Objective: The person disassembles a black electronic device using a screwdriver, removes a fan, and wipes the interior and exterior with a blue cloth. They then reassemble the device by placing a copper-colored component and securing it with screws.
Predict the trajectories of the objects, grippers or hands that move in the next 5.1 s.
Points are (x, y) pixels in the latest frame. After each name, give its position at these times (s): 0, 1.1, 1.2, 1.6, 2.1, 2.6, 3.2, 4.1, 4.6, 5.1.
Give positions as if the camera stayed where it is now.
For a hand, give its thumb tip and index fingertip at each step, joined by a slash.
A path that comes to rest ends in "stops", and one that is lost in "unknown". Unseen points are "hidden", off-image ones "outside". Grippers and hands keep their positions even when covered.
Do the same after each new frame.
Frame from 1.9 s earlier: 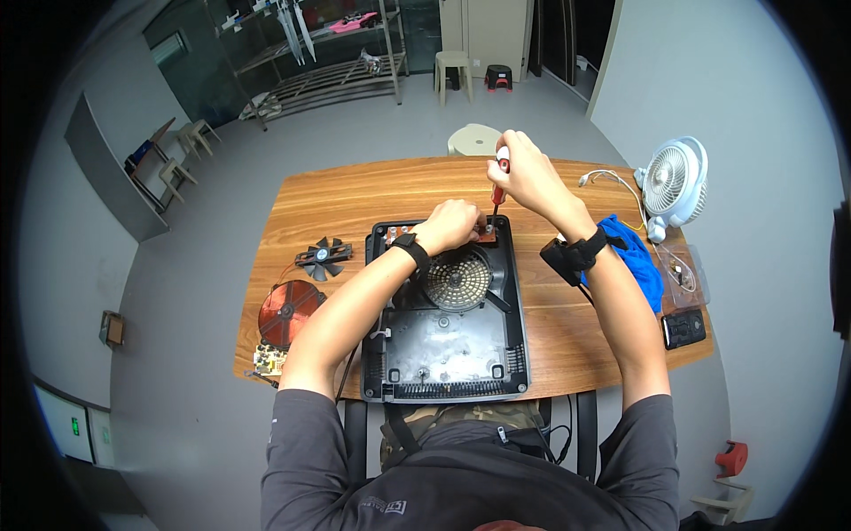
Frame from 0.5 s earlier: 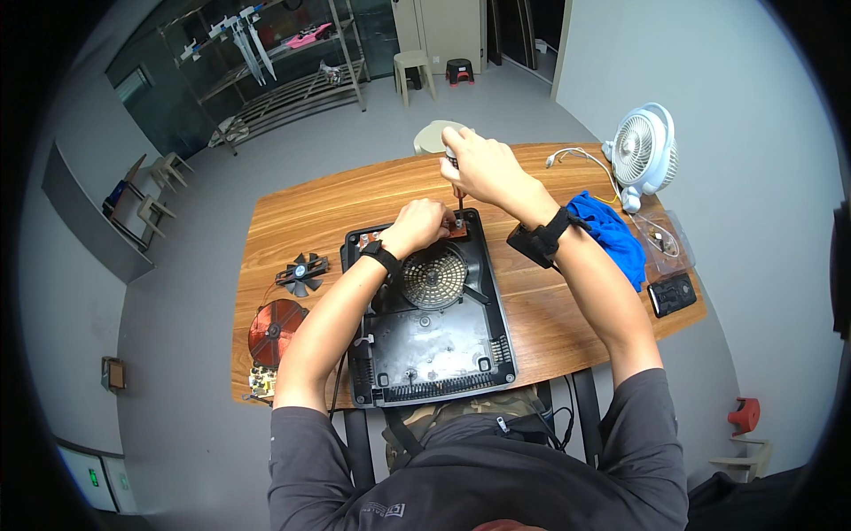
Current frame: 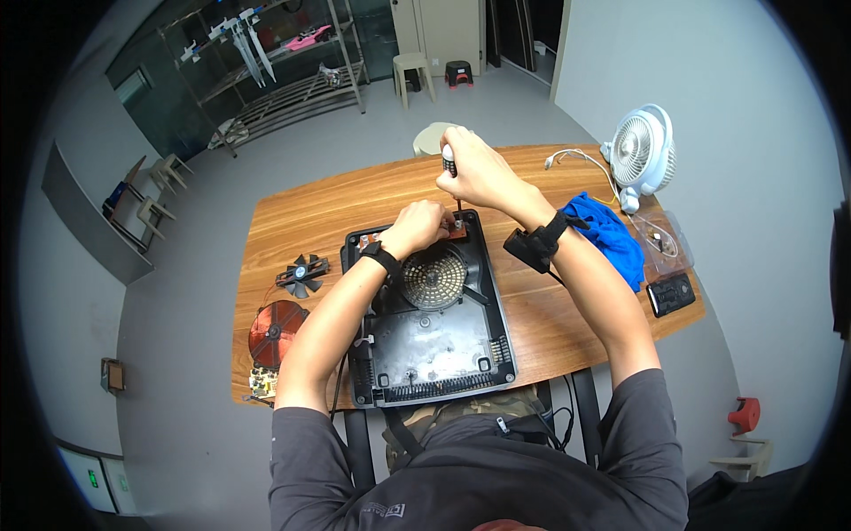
red and white screwdriver: (453, 179) (467, 179) (469, 179) (477, 166) (496, 171) (489, 180) (480, 195) (524, 241) (524, 261) (517, 265)
narrow red circuit board with white cable: (410, 235) (423, 236) (423, 235) (431, 235) (399, 246) (399, 246) (399, 246) (399, 246) (399, 246) (405, 243)
left hand: (442, 233)/(447, 223) (441, 233)/(447, 222) (439, 233)/(446, 222) (444, 220)/(447, 216) (456, 221)/(450, 217) (465, 210)/(453, 204) (317, 280)/(314, 276) (329, 285)/(322, 278) (344, 260)/(337, 254) (376, 257)/(377, 233)
right hand: (444, 167)/(446, 147) (450, 169)/(459, 146) (450, 168)/(461, 146) (453, 154)/(468, 130) (476, 160)/(489, 137) (485, 161)/(495, 140) (471, 163)/(483, 139) (508, 209)/(523, 191) (503, 234)/(517, 215) (500, 244)/(514, 223)

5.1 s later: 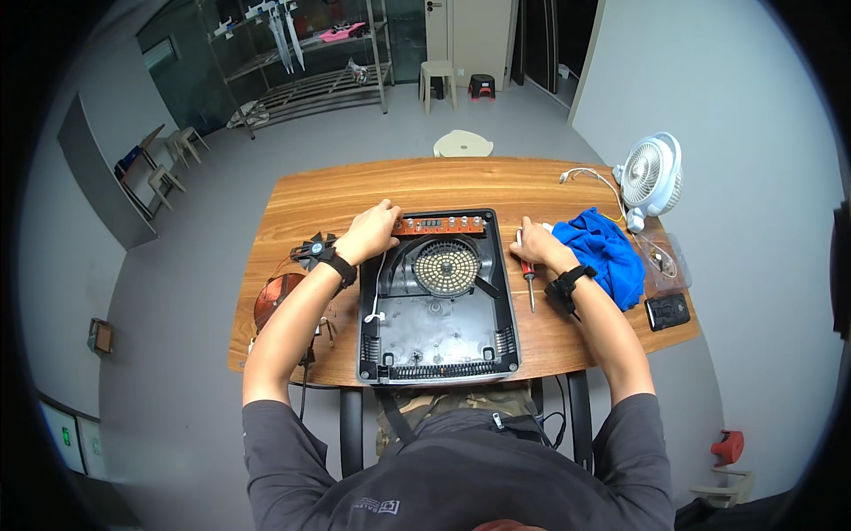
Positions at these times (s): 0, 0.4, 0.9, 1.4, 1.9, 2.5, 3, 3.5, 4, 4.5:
narrow red circuit board with white cable: (433, 224) (432, 226) (428, 224) (388, 199) (316, 209) (319, 224) stops
left hand: (394, 243)/(397, 220) (390, 236)/(396, 223) (388, 233)/(394, 224) (349, 207)/(354, 195) (288, 219)/(291, 212) (293, 230)/(295, 227) (299, 233)/(300, 223) (388, 248)/(386, 234) (370, 273)/(355, 258) (373, 275)/(353, 269)
right hand: (512, 247)/(527, 229) (491, 217)/(507, 200) (458, 235)/(464, 217) (429, 207)/(437, 191) (347, 218)/(355, 202) (346, 230)/(350, 217) (347, 220)/(352, 209) (460, 229)/(462, 215) (489, 258)/(506, 236) (487, 251)/(501, 250)

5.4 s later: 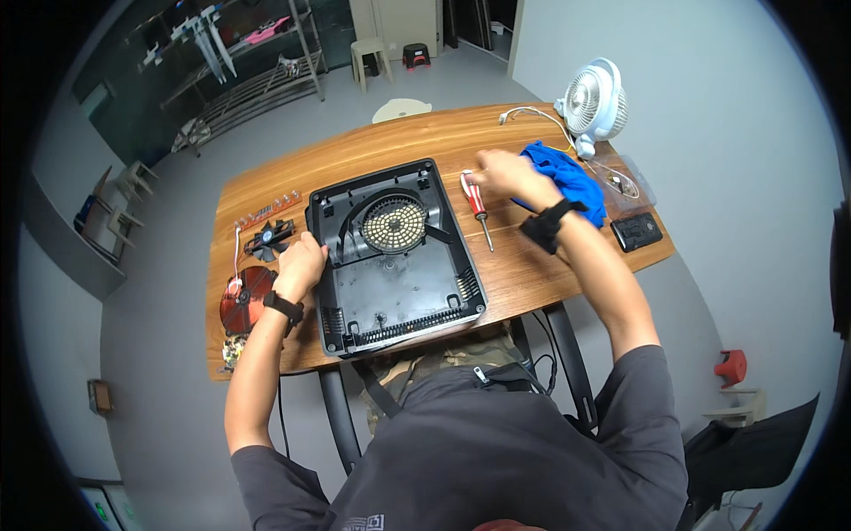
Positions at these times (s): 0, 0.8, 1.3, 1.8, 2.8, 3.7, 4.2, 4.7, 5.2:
blue cloth: (565, 181) (512, 176) (403, 182) (401, 183) (404, 184) (407, 184) (403, 187) (400, 183) (406, 187)
right hand: (467, 181)/(486, 170) (506, 152)/(500, 136) (400, 205)/(390, 175) (409, 206)/(390, 180) (412, 206)/(405, 184) (411, 203)/(411, 185) (409, 204)/(411, 187) (401, 191)/(400, 177) (407, 199)/(389, 190)

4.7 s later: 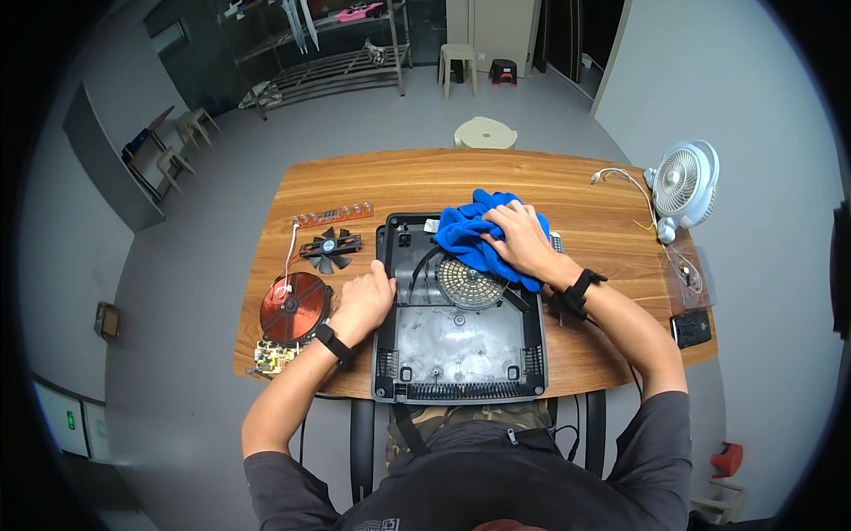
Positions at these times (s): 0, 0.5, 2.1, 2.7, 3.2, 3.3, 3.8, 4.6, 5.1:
blue cloth: (488, 235) (492, 238) (457, 238) (457, 234) (466, 233) (453, 236) (468, 219) (517, 145) (408, 239)
right hand: (483, 239)/(485, 223) (486, 245)/(470, 232) (431, 257)/(422, 233) (446, 257)/(437, 231) (443, 230)/(431, 209) (430, 229)/(416, 208) (447, 196)/(432, 173) (501, 117)/(491, 91) (402, 276)/(388, 233)

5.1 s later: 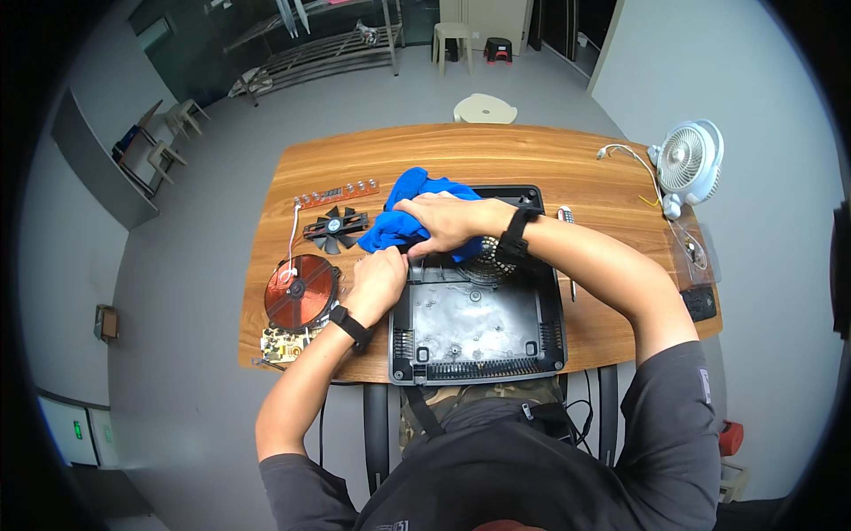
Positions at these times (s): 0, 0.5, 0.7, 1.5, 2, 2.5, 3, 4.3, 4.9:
blue cloth: (418, 215) (423, 213) (421, 214) (420, 211) (430, 212) (438, 242) (437, 239) (448, 246) (458, 242)
left hand: (406, 258)/(391, 261) (409, 259)/(392, 263) (409, 259)/(391, 264) (399, 274)/(383, 271) (396, 284)/(387, 283) (393, 286)/(390, 286) (395, 283)/(392, 282) (391, 284)/(380, 268) (400, 275)/(384, 269)
right hand: (413, 254)/(396, 210) (420, 245)/(404, 217) (420, 246)/(404, 219) (419, 240)/(403, 218) (434, 222)/(401, 205) (423, 288)/(415, 269) (422, 291)/(417, 272) (450, 285)/(438, 280) (458, 269)/(447, 254)

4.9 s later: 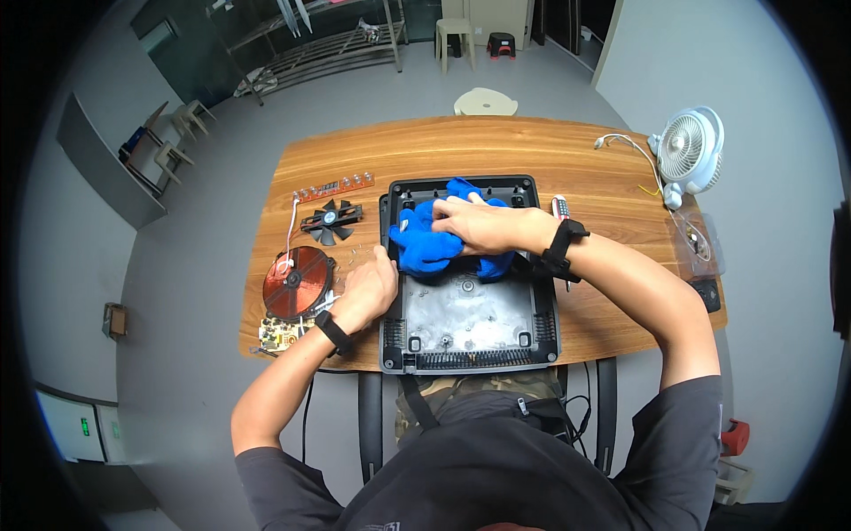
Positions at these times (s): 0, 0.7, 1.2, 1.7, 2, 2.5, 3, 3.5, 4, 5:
blue cloth: (449, 232) (450, 238) (469, 218) (470, 233) (473, 232) (490, 194) (482, 279) (500, 303) (496, 299) (431, 298)
right hand: (449, 259)/(439, 244) (459, 271)/(442, 259) (464, 256)/(454, 215) (488, 281)/(464, 259) (485, 277)/(469, 256) (496, 214)/(491, 191) (471, 317)/(448, 287) (517, 346)/(492, 335) (499, 331)/(489, 321) (414, 358)/(405, 338)

